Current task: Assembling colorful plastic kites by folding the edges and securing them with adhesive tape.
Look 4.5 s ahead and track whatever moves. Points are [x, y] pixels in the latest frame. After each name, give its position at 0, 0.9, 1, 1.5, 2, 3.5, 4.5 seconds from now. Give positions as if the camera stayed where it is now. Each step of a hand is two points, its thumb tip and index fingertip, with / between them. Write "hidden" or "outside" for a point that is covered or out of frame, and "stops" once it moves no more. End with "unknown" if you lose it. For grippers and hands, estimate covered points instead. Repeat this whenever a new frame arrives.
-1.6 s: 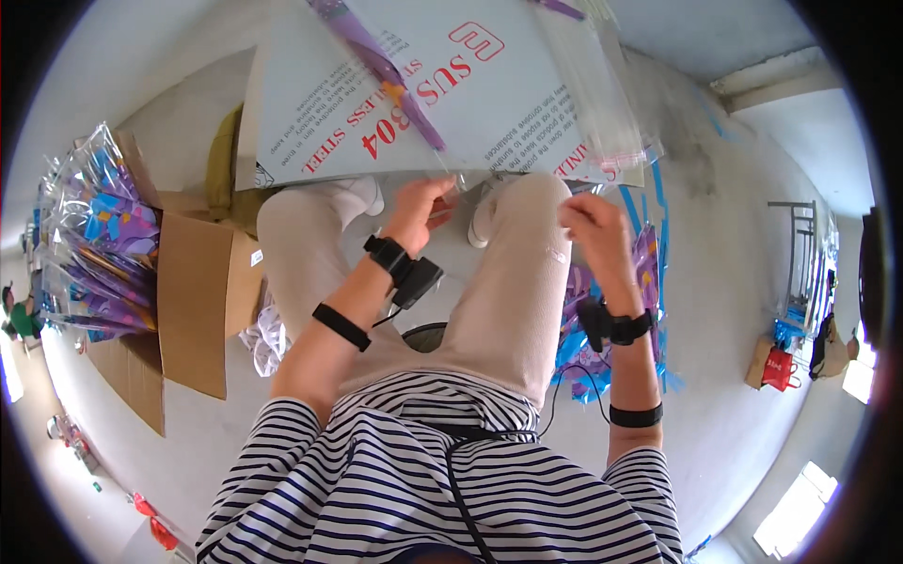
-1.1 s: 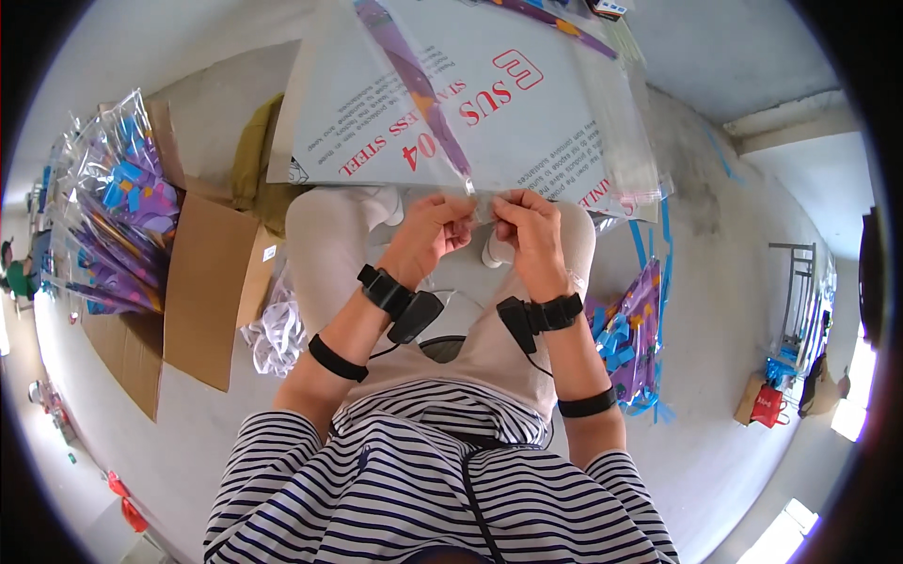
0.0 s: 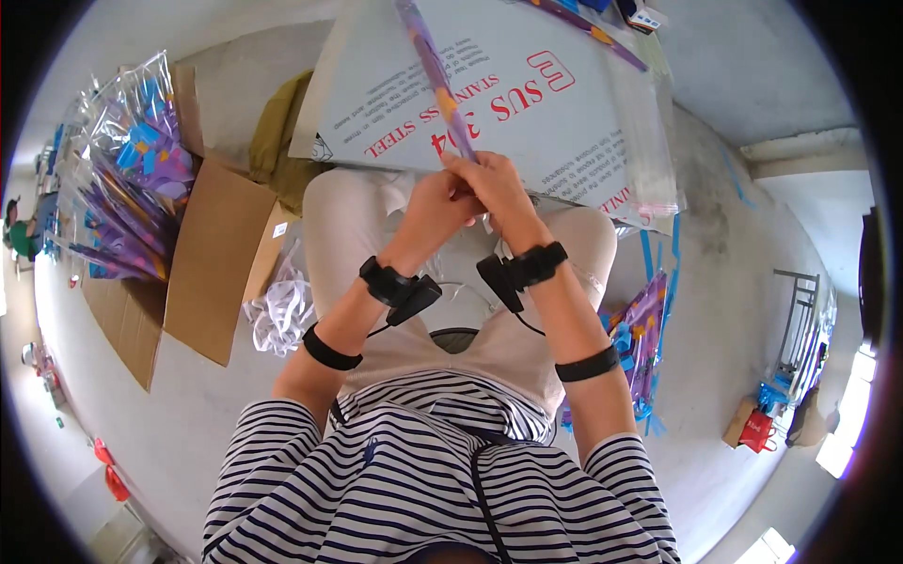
left hand: [482, 201]/[483, 201] [476, 225]/[463, 210] [474, 223]/[460, 209] [445, 213]/[441, 213] [420, 155]/[417, 170] [443, 155]/[450, 170] [470, 219]/[466, 200]
right hand: [450, 156]/[458, 173] [471, 152]/[454, 167] [468, 154]/[456, 172] [449, 154]/[448, 178] [458, 157]/[448, 170] [474, 228]/[476, 207] [483, 196]/[476, 208]

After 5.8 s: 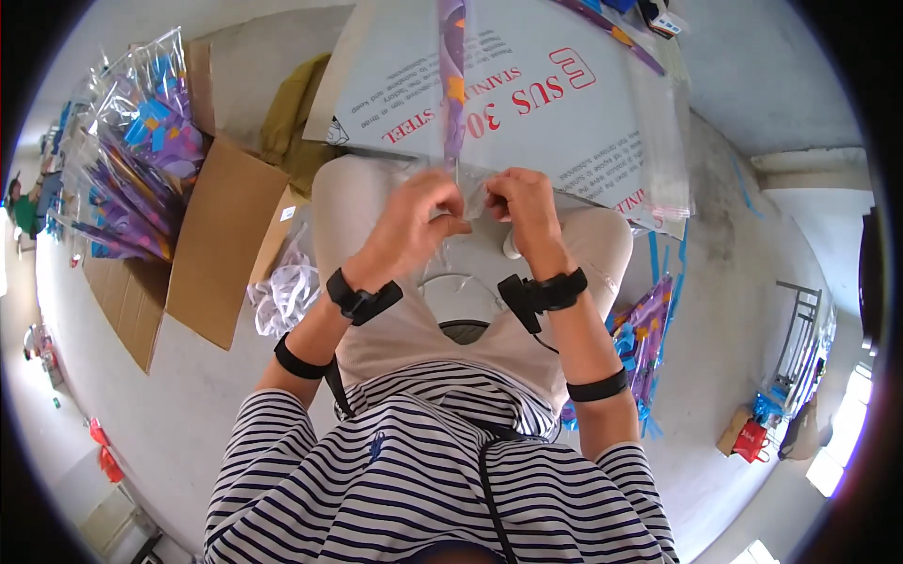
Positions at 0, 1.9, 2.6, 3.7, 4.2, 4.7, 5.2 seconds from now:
purple patterned kite with blue ribbon tails: [453, 62] [452, 70] [465, 54] [500, 57] [511, 58] stops
long clear plastic sleeve: [453, 68] [452, 76] [465, 63] [501, 63] [512, 62] stops
left hand: [461, 234]/[452, 214] [464, 250]/[463, 236] [457, 253]/[474, 230] [528, 166]/[528, 171] [546, 176]/[541, 178] [537, 168]/[532, 174] [540, 166]/[534, 175]
right hand: [493, 185]/[491, 193] [464, 180]/[480, 184] [471, 146]/[473, 148] [539, 209]/[541, 209] [569, 215]/[563, 219] [557, 204]/[554, 208] [559, 207]/[556, 208]

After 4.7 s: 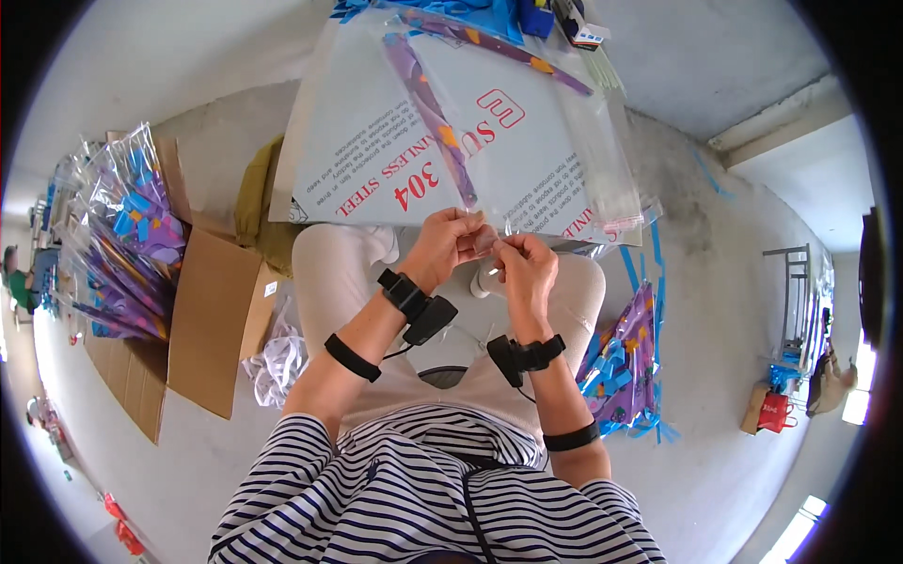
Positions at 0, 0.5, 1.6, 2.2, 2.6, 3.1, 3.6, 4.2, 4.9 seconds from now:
purple patterned kite with blue ribbon tails: [435, 116] [437, 116] [492, 188] [692, 265] [629, 161] [412, 152] [399, 158] [404, 164] [397, 167]
long clear plastic sleeve: [437, 120] [438, 119] [430, 121] [424, 113] [464, 111] hidden hidden [540, 128] [592, 127]
left hand: [477, 213]/[475, 220] [480, 211]/[478, 220] [449, 145]/[458, 147] [433, 121]/[440, 125] [494, 124]/[483, 139] [390, 144]/[397, 152] [393, 184]/[397, 171] [390, 197]/[386, 188] [356, 179]/[349, 192]
right hand: [500, 243]/[500, 247] [505, 245]/[504, 246] [562, 293]/[571, 280] [712, 421]/[717, 409] [683, 310]/[682, 321] [532, 227]/[533, 237] [505, 216]/[516, 215] [535, 141]/[548, 133] [593, 125]/[599, 128]

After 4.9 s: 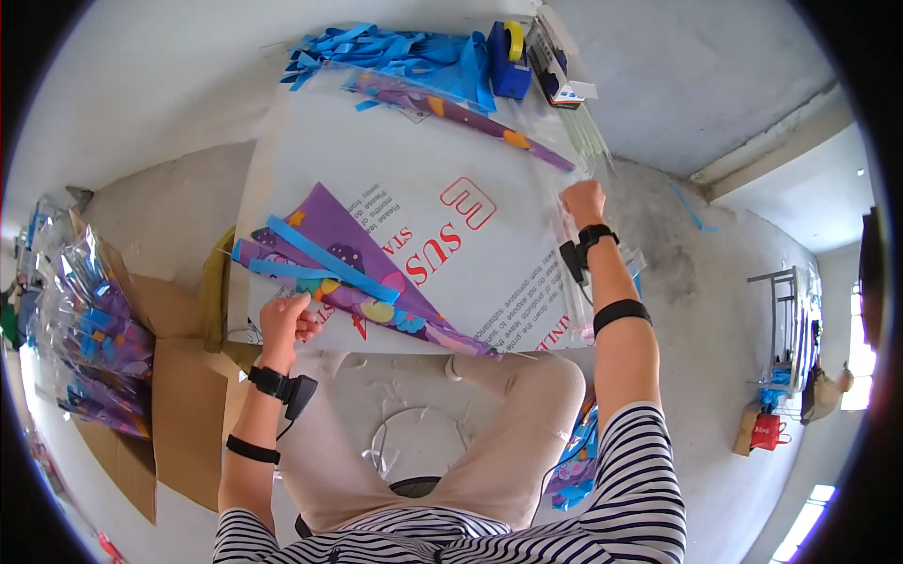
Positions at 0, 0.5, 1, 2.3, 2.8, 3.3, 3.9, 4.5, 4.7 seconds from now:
purple patterned kite with blue ribbon tails: [353, 275] [351, 277] [335, 276] [384, 339] [362, 373] [358, 389] [362, 382] [372, 373] [379, 367]
left hand: [310, 293]/[304, 305] [306, 293]/[301, 304] [309, 288]/[311, 296] [327, 326]/[325, 295] [302, 340]/[308, 312] [296, 378]/[292, 315] [286, 373]/[285, 327] [304, 343]/[308, 320] [301, 344]/[297, 318]
right hand: [569, 195]/[575, 197] [588, 137]/[589, 142] [395, 321]/[404, 292] [450, 260]/[441, 259] [454, 316]/[434, 258] [458, 342]/[439, 290] [502, 325]/[488, 287] [513, 282]/[518, 277] [534, 265]/[545, 259]

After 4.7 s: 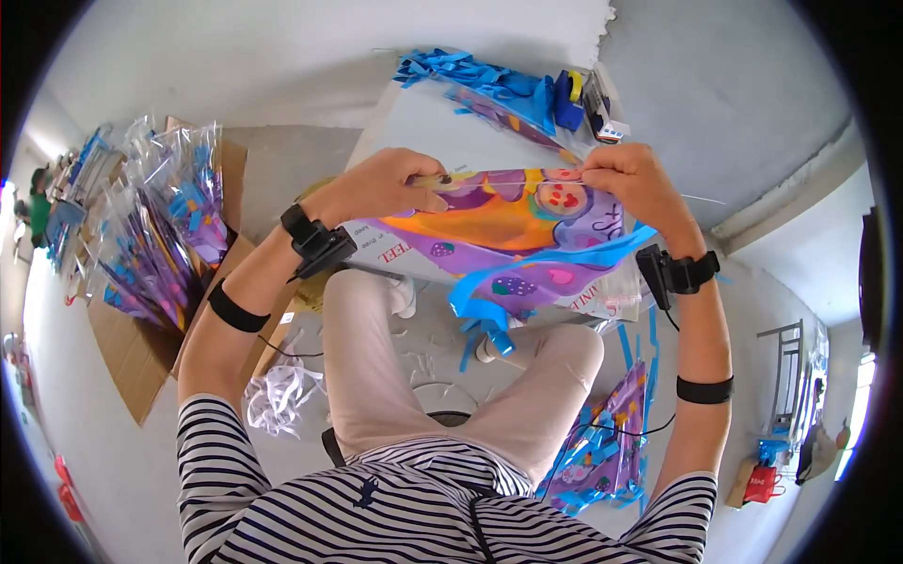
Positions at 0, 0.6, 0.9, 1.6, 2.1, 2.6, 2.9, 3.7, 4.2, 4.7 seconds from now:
purple patterned kite with blue ribbon tails: [487, 233] [470, 216] [436, 187] [383, 147] [356, 108] [462, 174] [537, 140] [731, 142] [703, 60] [509, 92]
left hand: [441, 203]/[434, 197] [466, 169]/[466, 162] [416, 126]/[416, 114] [304, 79]/[301, 78] [290, 46]/[289, 43] [477, 108]/[480, 90] [451, 223]/[435, 195] [443, 368]/[444, 367] outside [297, 124]/[299, 120]
right hand: [587, 178]/[593, 180] [564, 176]/[569, 171] [609, 197]/[611, 181] [631, 254]/[618, 223] [698, 225]/[699, 203] [609, 174]/[614, 141] [720, 147]/[714, 137] [846, 186]/[840, 185] [797, 122]/[802, 121] [547, 156]/[545, 158]

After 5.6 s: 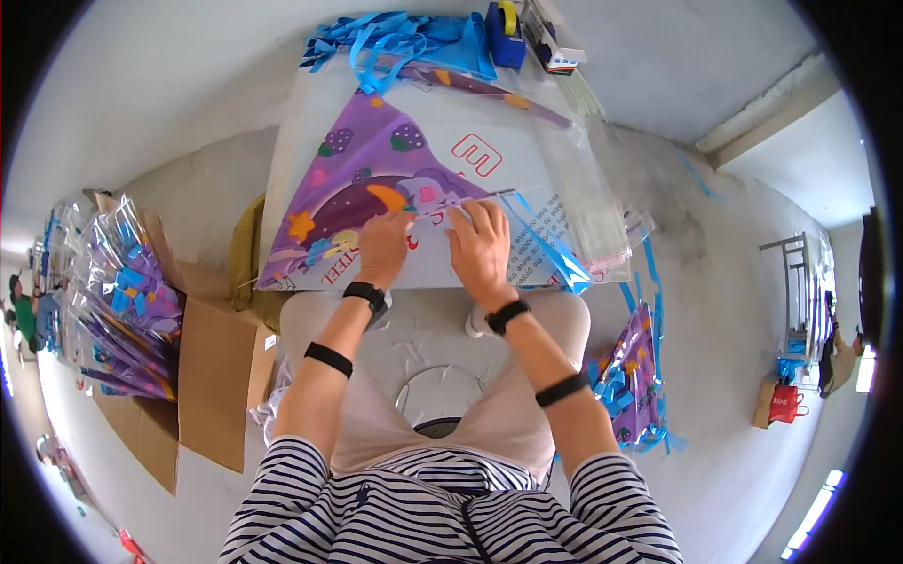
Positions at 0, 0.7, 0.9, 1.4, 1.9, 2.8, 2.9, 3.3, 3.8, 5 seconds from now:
purple patterned kite with blue ribbon tails: [374, 183] [380, 180] [381, 179] [385, 182] [384, 185] [363, 215] [336, 220] [378, 187] [385, 183] [389, 185]
left hand: [410, 225]/[412, 216] [398, 233]/[402, 224] [400, 237]/[405, 225] [445, 258]/[445, 226] [508, 271]/[508, 227] [326, 115]/[329, 90] [266, 159]/[268, 148] [247, 198]/[246, 206] [228, 201]/[229, 203] [478, 230]/[478, 226]
right hand: [454, 233]/[455, 210] [660, 195]/[641, 180] [698, 179]/[677, 164] [698, 161]/[685, 154] [772, 174]/[767, 163] [285, 99]/[257, 81] [265, 147]/[286, 142] [532, 223]/[539, 203] [524, 231]/[527, 214] [537, 228]/[536, 225]

